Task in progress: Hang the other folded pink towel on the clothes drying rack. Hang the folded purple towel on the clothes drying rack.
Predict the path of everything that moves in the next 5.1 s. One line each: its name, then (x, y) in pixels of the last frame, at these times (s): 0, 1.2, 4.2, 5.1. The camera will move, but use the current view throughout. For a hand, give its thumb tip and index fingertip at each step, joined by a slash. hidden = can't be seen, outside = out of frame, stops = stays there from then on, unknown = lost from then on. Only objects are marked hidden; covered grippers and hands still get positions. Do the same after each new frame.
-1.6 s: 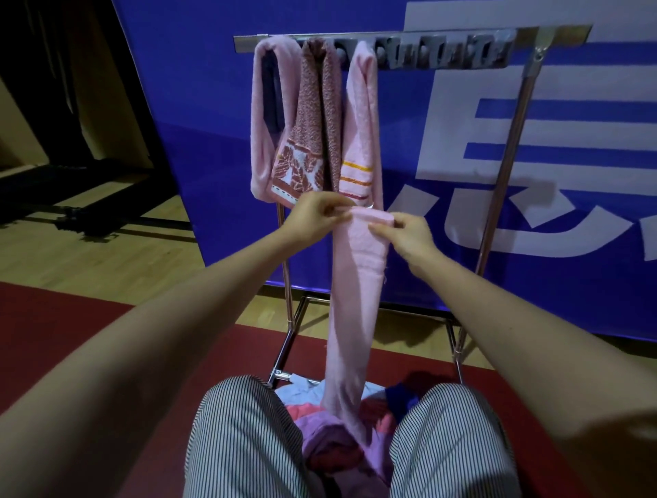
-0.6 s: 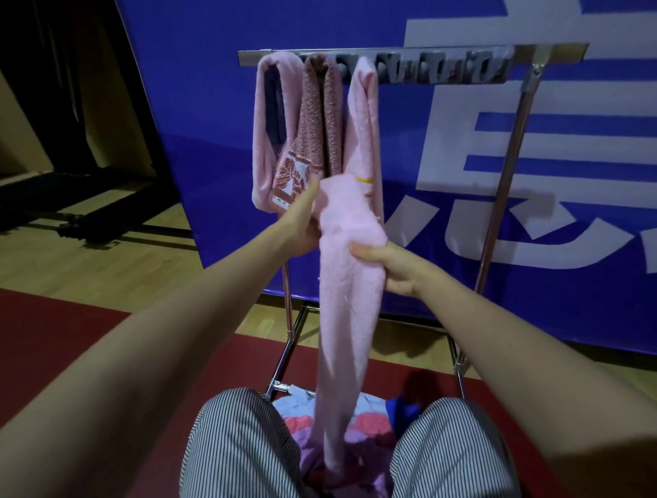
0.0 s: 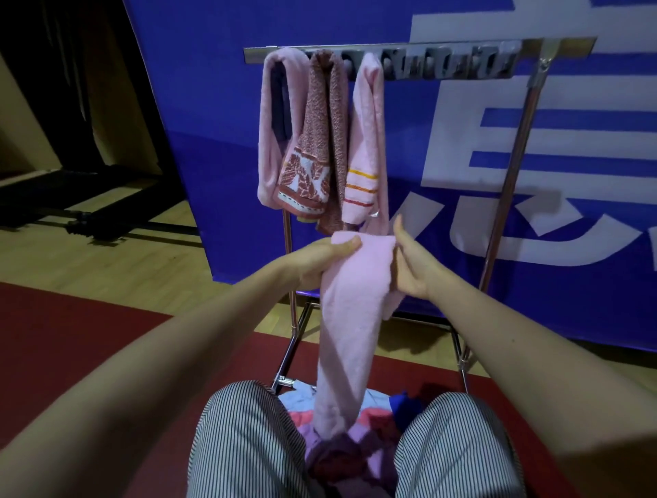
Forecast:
plain light pink towel: (354, 287) (341, 289) (367, 137) (367, 191)
left hand: (360, 239)/(368, 249) (375, 238)/(376, 256) (348, 218)/(339, 227) (328, 378)/(323, 382)
right hand: (390, 213)/(354, 237) (377, 214)/(358, 231) (389, 179)/(386, 198) (360, 358)/(361, 370)

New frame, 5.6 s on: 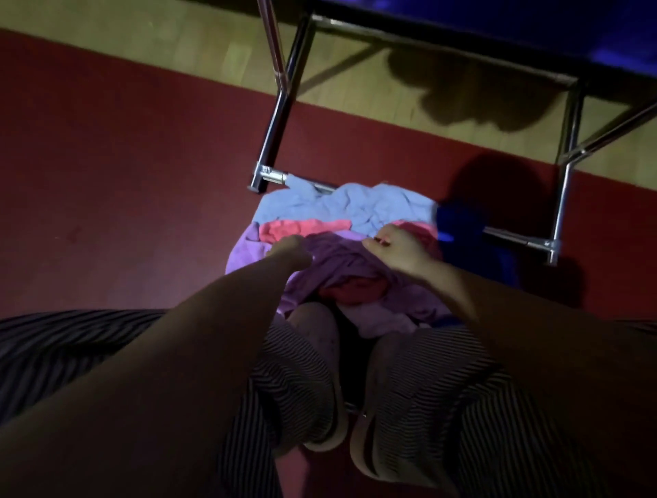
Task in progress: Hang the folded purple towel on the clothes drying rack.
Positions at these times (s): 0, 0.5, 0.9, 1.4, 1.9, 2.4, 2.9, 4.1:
purple towel: (339, 263) (342, 258) (348, 254) (445, 257) (441, 393) (498, 381) (471, 357) (471, 326)
left hand: (306, 253)/(301, 247) (331, 246)/(327, 238) (377, 222)/(367, 230) (283, 231)/(272, 203) (429, 245)/(421, 223) (504, 209)/(496, 196) (480, 228)/(446, 248) (529, 172)/(526, 208)
right hand: (363, 241)/(375, 248) (373, 254)/(381, 254) (356, 251)/(361, 211) (475, 217)/(525, 243) (409, 309)/(487, 124) (527, 174)/(530, 182) (554, 175)/(556, 174) (574, 111)/(478, 152)

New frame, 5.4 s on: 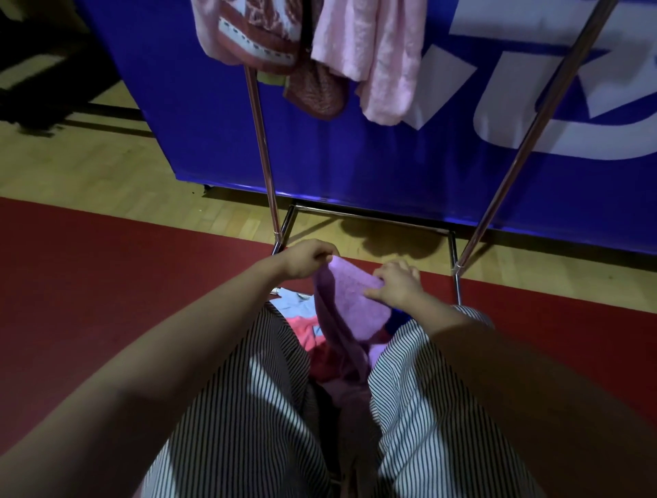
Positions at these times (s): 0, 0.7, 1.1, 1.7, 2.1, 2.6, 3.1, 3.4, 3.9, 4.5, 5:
purple towel: (349, 313) (371, 240) (360, 160) (346, 247) (329, 282) (343, 256) (353, 224) (377, 235) (353, 195) (364, 189) (355, 203)
left hand: (325, 257)/(328, 267) (301, 125)/(305, 127) outside (324, 95)/(314, 110) (369, 121)/(359, 136) (352, 119)/(361, 122) outside outside/(383, 25) outside (384, 188)/(380, 210) (360, 82)/(378, 119)
right hand: (362, 288)/(371, 283) (418, 137)/(418, 137) outside/(451, 8) (402, 126)/(407, 130) (387, 101)/(358, 126) (374, 141)/(403, 103) (384, 5)/outside outside (348, 197)/(335, 178) (384, 62)/(372, 65) (351, 184)/(336, 181)

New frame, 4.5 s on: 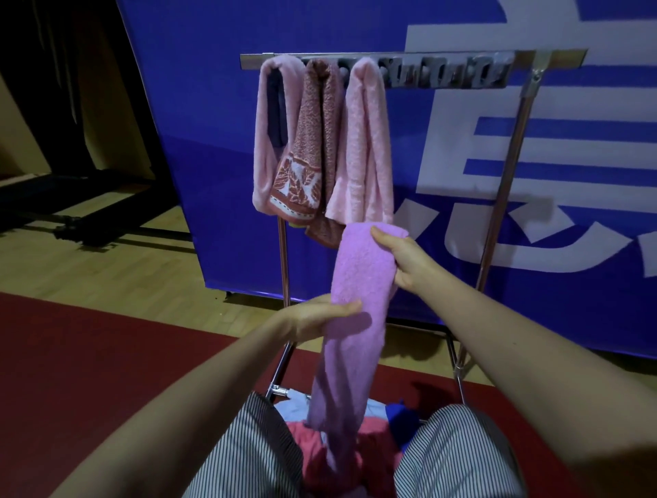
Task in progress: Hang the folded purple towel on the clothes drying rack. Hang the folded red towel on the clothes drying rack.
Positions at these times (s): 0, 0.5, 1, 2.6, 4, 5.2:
purple towel: (359, 298) (354, 306) (359, 299) (399, 159) (400, 183) (394, 226)
left hand: (370, 297)/(371, 311) (354, 239)/(366, 257) (364, 269)/(361, 279) (403, 55)/(398, 69) (389, 127)/(397, 143) (343, 311)/(353, 329)
right hand: (367, 229)/(361, 228) (350, 295)/(342, 293) (392, 255)/(386, 281) (438, 38)/(418, 66) (421, 118)/(409, 121) (366, 319)/(362, 337)

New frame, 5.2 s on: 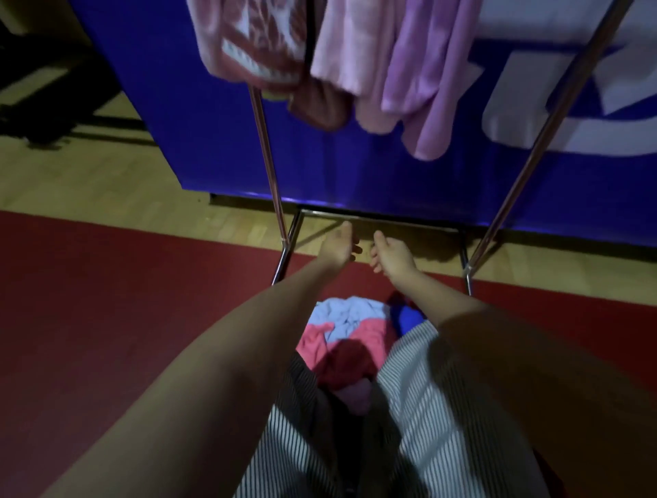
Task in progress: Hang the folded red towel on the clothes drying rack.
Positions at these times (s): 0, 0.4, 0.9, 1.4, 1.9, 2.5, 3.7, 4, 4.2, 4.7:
coral red towel: (347, 352) (347, 352) (347, 352) (336, 350) (352, 338) (368, 327) (378, 320) (375, 313) (377, 311) (371, 311)
left hand: (347, 224)/(360, 245) (346, 323)/(343, 329) (326, 339)/(316, 335) (334, 338)/(330, 341) (351, 330)/(347, 326) (360, 267)/(359, 259) (300, 314)/(299, 305) (302, 287)/(291, 280) (312, 276)/(295, 274) (304, 278)/(304, 278)
right hand: (376, 232)/(371, 256) (364, 291)/(367, 305) (346, 325)/(348, 338) (346, 322)/(348, 332) (368, 301)/(366, 328) (374, 264)/(363, 266) (428, 256)/(423, 256) (445, 252)/(440, 253) (456, 251)/(451, 252) (448, 256)/(445, 260)

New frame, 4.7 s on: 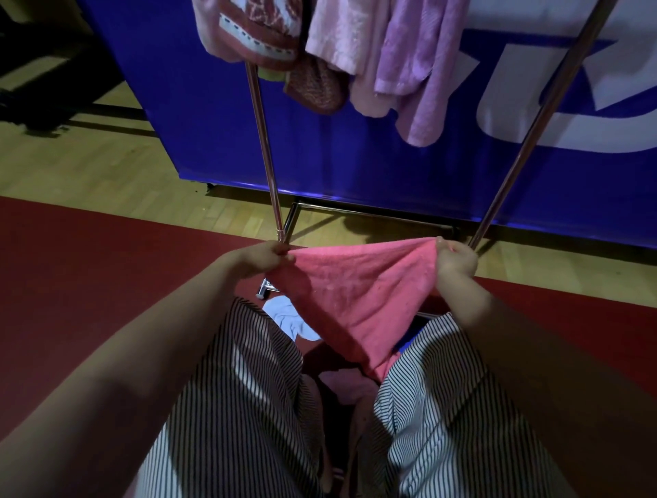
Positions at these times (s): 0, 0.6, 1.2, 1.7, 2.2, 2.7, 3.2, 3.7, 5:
coral red towel: (361, 293) (349, 315) (351, 321) (356, 318) (359, 319) (354, 304) (366, 285) (370, 228) (351, 283)
left hand: (295, 258)/(296, 259) (363, 253)/(360, 253) (359, 274)/(359, 257) (349, 259)/(355, 262) (350, 274)/(356, 269) (314, 237)/(317, 243) (317, 215)/(321, 218) (312, 47)/(316, 51) (385, 132)/(379, 129)
right hand: (440, 239)/(436, 244) (366, 248)/(355, 258) (397, 236)/(360, 261) (354, 264)/(362, 244) (360, 278)/(354, 282) (375, 274)/(375, 280) (404, 222)/(403, 223) (455, 88)/(449, 82) (394, 105)/(363, 143)

